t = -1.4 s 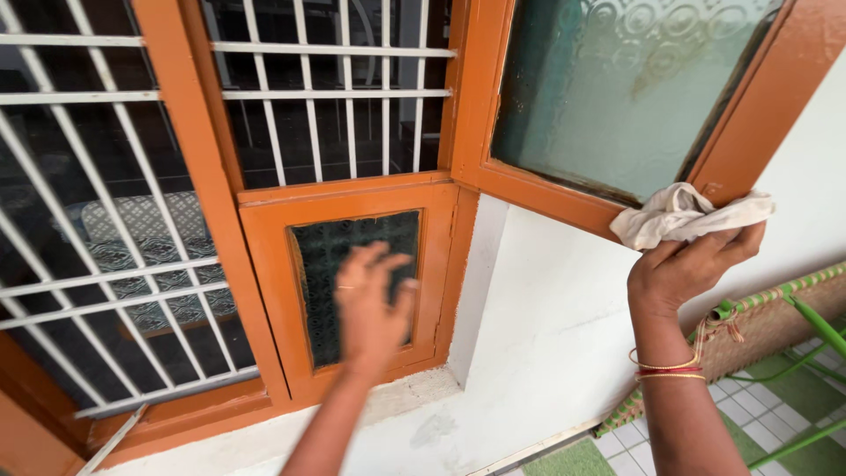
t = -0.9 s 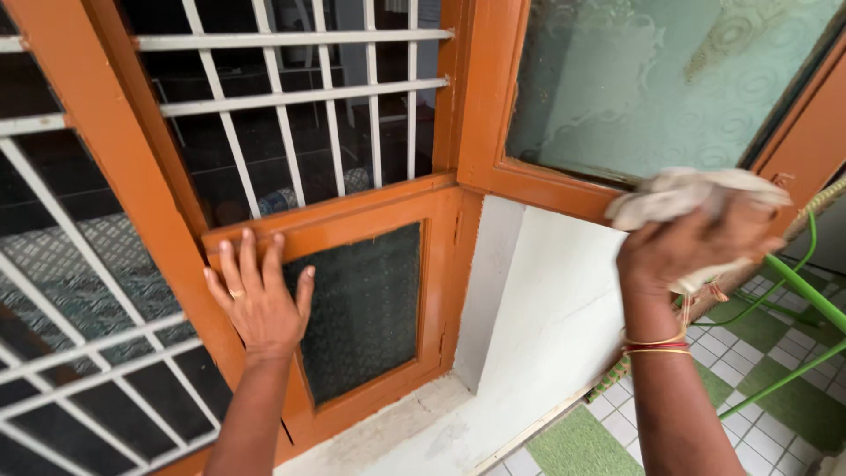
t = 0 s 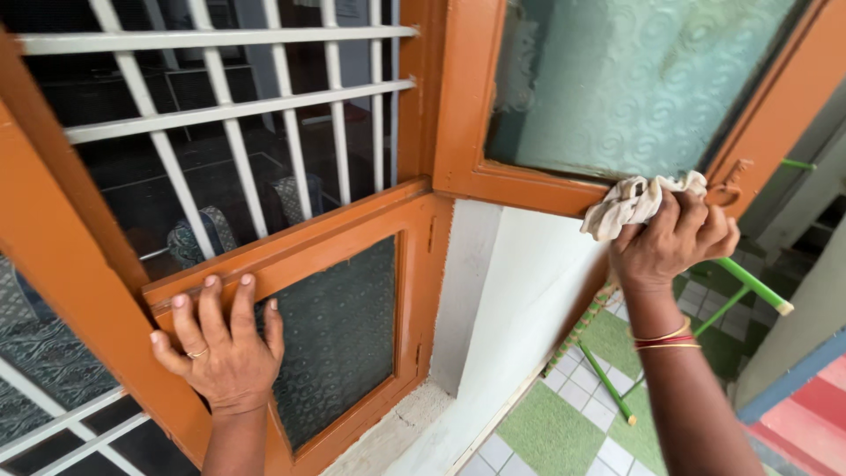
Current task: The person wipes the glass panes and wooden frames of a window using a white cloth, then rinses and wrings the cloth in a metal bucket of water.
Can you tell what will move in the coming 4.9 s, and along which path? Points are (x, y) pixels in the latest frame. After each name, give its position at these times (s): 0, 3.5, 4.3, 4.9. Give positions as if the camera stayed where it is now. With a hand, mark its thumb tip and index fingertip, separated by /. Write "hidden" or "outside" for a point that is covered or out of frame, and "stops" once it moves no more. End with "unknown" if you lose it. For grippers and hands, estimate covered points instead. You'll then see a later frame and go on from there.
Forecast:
white cloth: (634, 205) hidden (441, 88) outside
large orange window shutter with arched glass pane: (634, 79) hidden (621, 22) outside
right hand: (637, 208)/(660, 189) (491, 215)/(494, 189) (420, 115)/(400, 67) outside

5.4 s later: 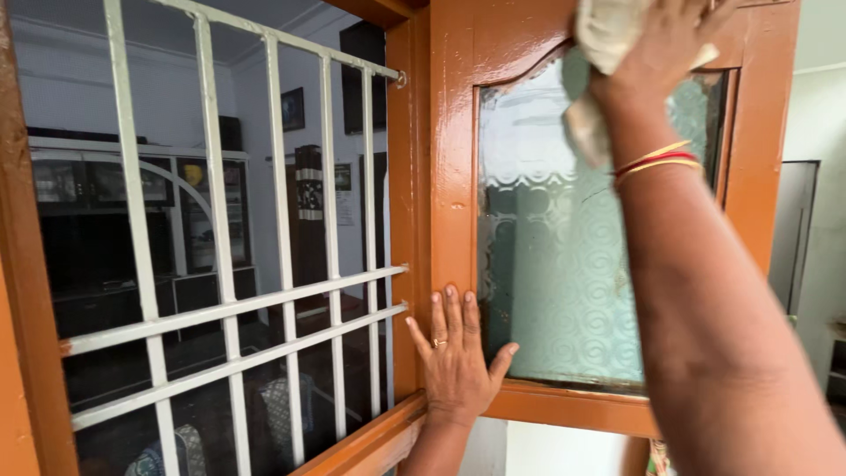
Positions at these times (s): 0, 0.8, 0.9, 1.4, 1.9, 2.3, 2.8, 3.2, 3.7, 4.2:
white cloth: (611, 46) (781, 48) (759, 25) (709, 28) (592, 71) (688, 112) (657, 104) (591, 98) (514, 171) (504, 317)
large orange window shutter with arched glass pane: (588, 218) (591, 220) (592, 226) (592, 225) (593, 221) (590, 213) (591, 224) (588, 229) (619, 215) (606, 247)
left hand: (515, 345)/(465, 292) (510, 347)/(466, 294) (511, 347)/(466, 293) (513, 346)/(466, 294) (512, 344)/(466, 291) (512, 344)/(468, 291) (516, 343)/(472, 292) (516, 348)/(473, 295) (509, 364)/(465, 307) (509, 377)/(456, 313)
right hand: (599, 21)/outside (828, 13)/outside (786, 13)/outside (736, 10)/outside (621, 50)/outside (667, 97)/(711, 33) (629, 98)/(726, 41) (572, 101)/(609, 52) (498, 147)/(541, 87) (498, 348)/(494, 291)

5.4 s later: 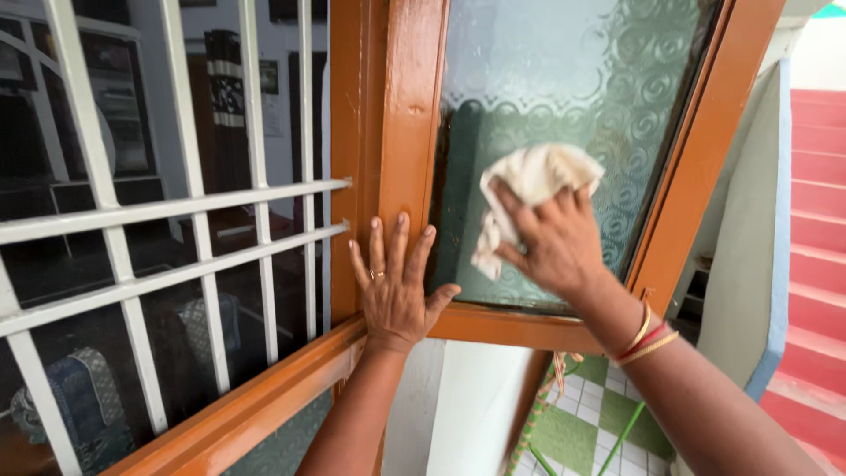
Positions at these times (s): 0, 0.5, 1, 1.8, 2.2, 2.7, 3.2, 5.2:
white cloth: (535, 185) outside (553, 86) (633, 230) (572, 303) (506, 315) (480, 326) (468, 158)
large orange window shutter with arched glass pane: (562, 119) (575, 103) (551, 124) (540, 182) (544, 214) (543, 219) (535, 225) (564, 122)
right hand: (490, 239)/(502, 170) (456, 36)/outside unknown

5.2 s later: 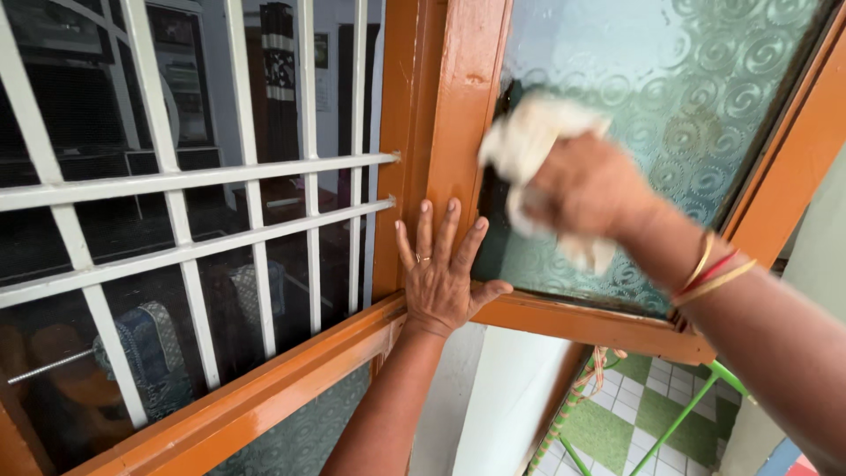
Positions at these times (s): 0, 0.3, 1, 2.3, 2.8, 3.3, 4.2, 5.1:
white cloth: (535, 145) (591, 93) hidden (291, 343) (283, 371) (375, 342) (372, 333) (286, 386)
large orange window shutter with arched glass pane: (641, 112) (615, 145) (626, 149) outside stops
small orange window shutter with rectangular glass pane: (311, 423) (311, 423) (311, 423) (311, 423) (311, 423) (311, 423) outside outside
left hand: (511, 289)/(484, 219) (512, 285)/(486, 216) (515, 283)/(487, 215) outside outside (191, 446)/(130, 420) (186, 419)/(157, 403) (187, 445)/(161, 420)
right hand: (531, 197)/(535, 170) (576, 11)/(603, 6) unknown

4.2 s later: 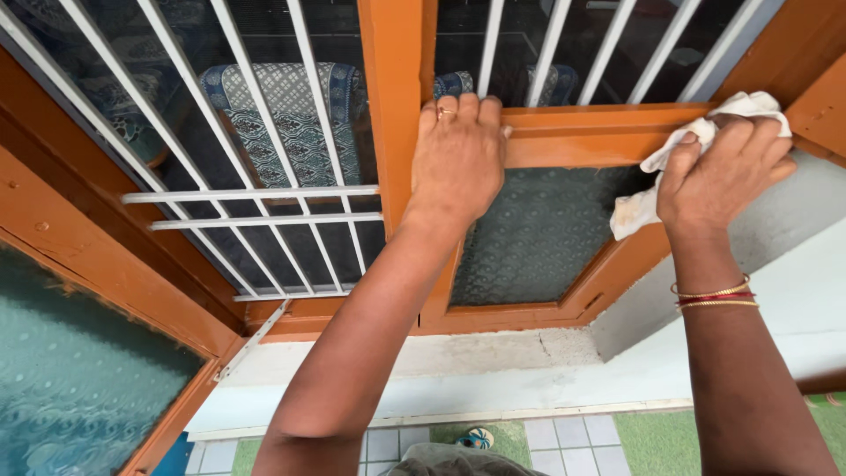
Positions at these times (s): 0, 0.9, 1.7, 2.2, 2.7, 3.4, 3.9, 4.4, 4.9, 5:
white cloth: (687, 152) (587, 145) (564, 185) (585, 243) (509, 226) (550, 226) (665, 259) (592, 200) (691, 332) (710, 336)
small orange window shutter with rectangular glass pane: (535, 235) (551, 250) (520, 268) (529, 327) (606, 293) (628, 304) (538, 332) (519, 353) (630, 383) (630, 383)
left hand: (504, 129)/(489, 107) (501, 145)/(490, 117) (510, 195)/(494, 138) (531, 220)/(529, 232) (397, 199)/(505, 185) (402, 231)/(494, 185) (398, 227)/(489, 184) (416, 229)/(495, 191) (576, 308)/(555, 249) (647, 353)/(606, 253)
right hand: (695, 156)/(709, 143) (547, 163)/(562, 142) (568, 189)/(601, 166) (619, 224)/(626, 210) (441, 281)/(458, 241) (512, 263)/(518, 229) (691, 170)/(687, 150) (586, 202)/(630, 138) (734, 280)/(671, 259) (753, 298)/(684, 274)

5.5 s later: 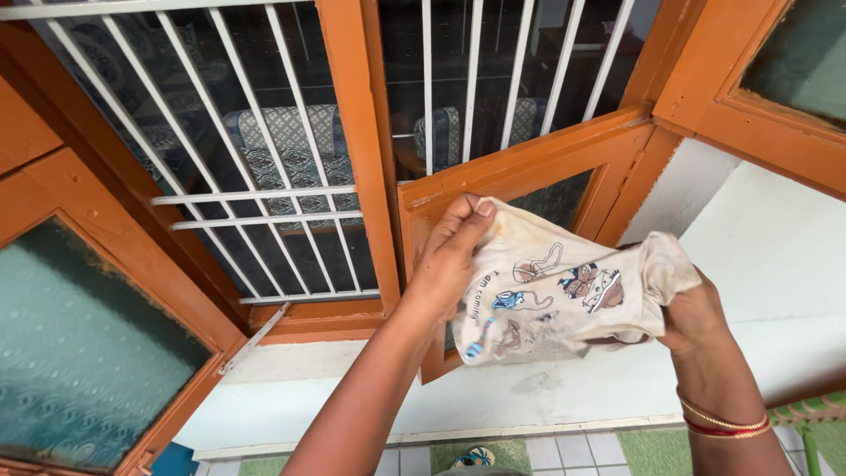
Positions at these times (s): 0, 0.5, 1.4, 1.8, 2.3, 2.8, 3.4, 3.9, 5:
white cloth: (562, 291) (572, 276) (508, 191) (472, 205) (436, 211) (610, 141) (590, 192) (586, 188) (591, 165)
small orange window shutter with rectangular glass pane: (516, 218) (516, 218) (473, 278) (488, 274) (517, 251) (530, 246) (506, 232) (424, 221) (448, 221)
left hand: (486, 207)/(496, 221) (611, 331)/(593, 282) (377, 218)/(405, 202) (357, 227)/(406, 199) (366, 225)/(405, 202) (392, 213)/(410, 199) (401, 212)/(412, 205) (399, 197)/(404, 200) (391, 192)/(400, 190)
right hand: (657, 253)/(638, 248) (632, 277)/(585, 263) (475, 206)/(478, 181) (470, 216)/(462, 192) (428, 245)/(422, 213) (593, 144)/(627, 119) (575, 106)/(589, 119) (579, 106)/(590, 113) (594, 170)/(625, 145)

